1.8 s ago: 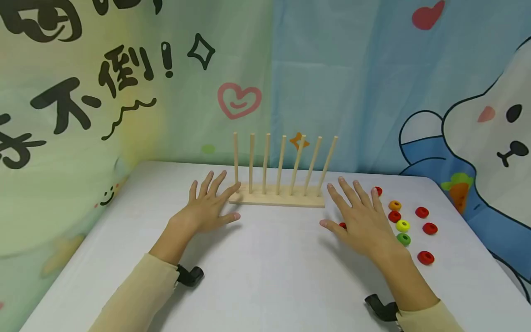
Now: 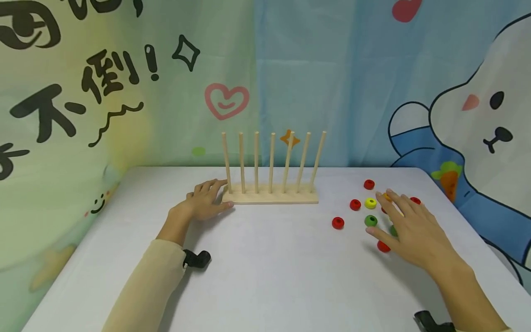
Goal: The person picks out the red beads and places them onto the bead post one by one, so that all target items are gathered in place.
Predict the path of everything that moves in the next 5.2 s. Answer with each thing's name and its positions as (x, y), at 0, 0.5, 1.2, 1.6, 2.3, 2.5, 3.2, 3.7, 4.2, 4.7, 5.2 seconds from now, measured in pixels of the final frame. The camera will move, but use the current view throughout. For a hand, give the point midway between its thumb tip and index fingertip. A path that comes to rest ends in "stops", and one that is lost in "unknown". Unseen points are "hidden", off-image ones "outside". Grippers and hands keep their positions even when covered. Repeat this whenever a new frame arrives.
red bead: (421, 246) (421, 246) (421, 246) (421, 246) (421, 246) (421, 246) (418, 246) (417, 242) (411, 232) (402, 222) (386, 213)
right hand: (376, 212) (389, 217) (411, 221) (414, 226) (418, 239) (417, 239) (413, 245) (411, 240) (403, 232) (396, 220) (381, 214)

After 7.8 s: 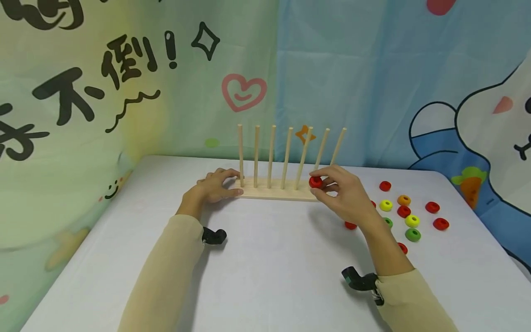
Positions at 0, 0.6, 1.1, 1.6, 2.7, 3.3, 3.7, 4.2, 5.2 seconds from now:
red bead: (315, 182) (304, 173) (288, 162) (276, 152) (261, 128) (260, 124) (257, 148) (256, 185) (256, 185)
right hand: (317, 184) (305, 175) (290, 164) (278, 154) (265, 130) (263, 127) (261, 122) (264, 125) (285, 137)

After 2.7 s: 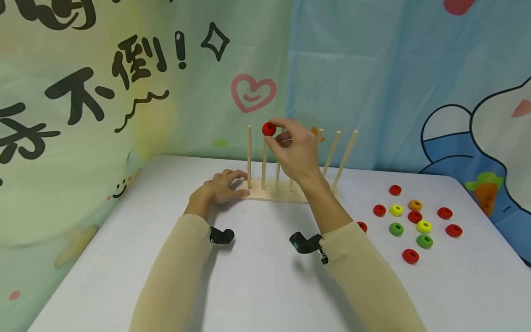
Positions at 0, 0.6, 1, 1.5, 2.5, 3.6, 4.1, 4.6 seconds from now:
red bead: (269, 129) (268, 126) (265, 150) (263, 187) stops
right hand: (274, 132) (272, 128) (270, 124) (274, 126) (295, 139) (342, 155) (360, 167) (371, 181)

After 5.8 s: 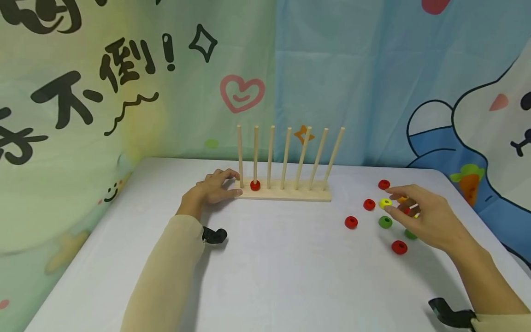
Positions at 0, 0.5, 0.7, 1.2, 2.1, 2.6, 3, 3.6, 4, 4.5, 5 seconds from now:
red bead: (399, 247) (399, 247) (399, 247) (399, 247) (399, 247) (394, 243) (394, 236) (385, 226) (373, 218) (363, 202) (352, 198)
right hand: (389, 202) (390, 215) (390, 220) (390, 229) (387, 240) (390, 243) (387, 236) (380, 229) (372, 219) (360, 203) (350, 198)

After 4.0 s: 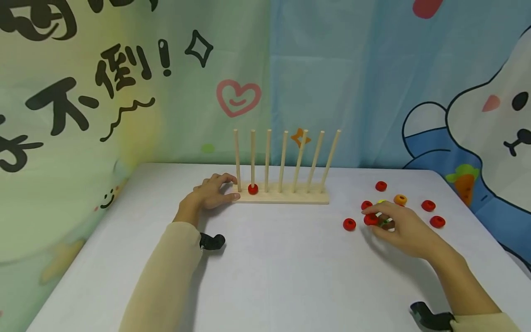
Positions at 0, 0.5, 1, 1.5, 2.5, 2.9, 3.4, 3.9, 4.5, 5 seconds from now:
red bead: (371, 219) (360, 204) (349, 199) (334, 192) (301, 182) (293, 180) (284, 173) (271, 165) (259, 149) (256, 136)
right hand: (370, 221) (358, 205) (347, 199) (332, 193) (303, 185) (295, 182) (286, 177) (273, 167) (263, 151) (260, 139)

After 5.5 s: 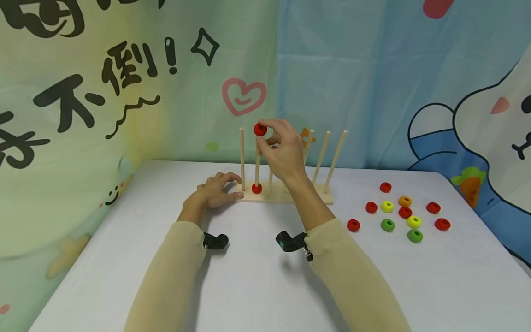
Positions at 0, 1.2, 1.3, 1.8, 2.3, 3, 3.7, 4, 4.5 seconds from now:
red bead: (261, 129) (257, 183) stops
right hand: (264, 131) (264, 135) (267, 137) (286, 146) (308, 160) (335, 174) (352, 176) (364, 175) (370, 182)

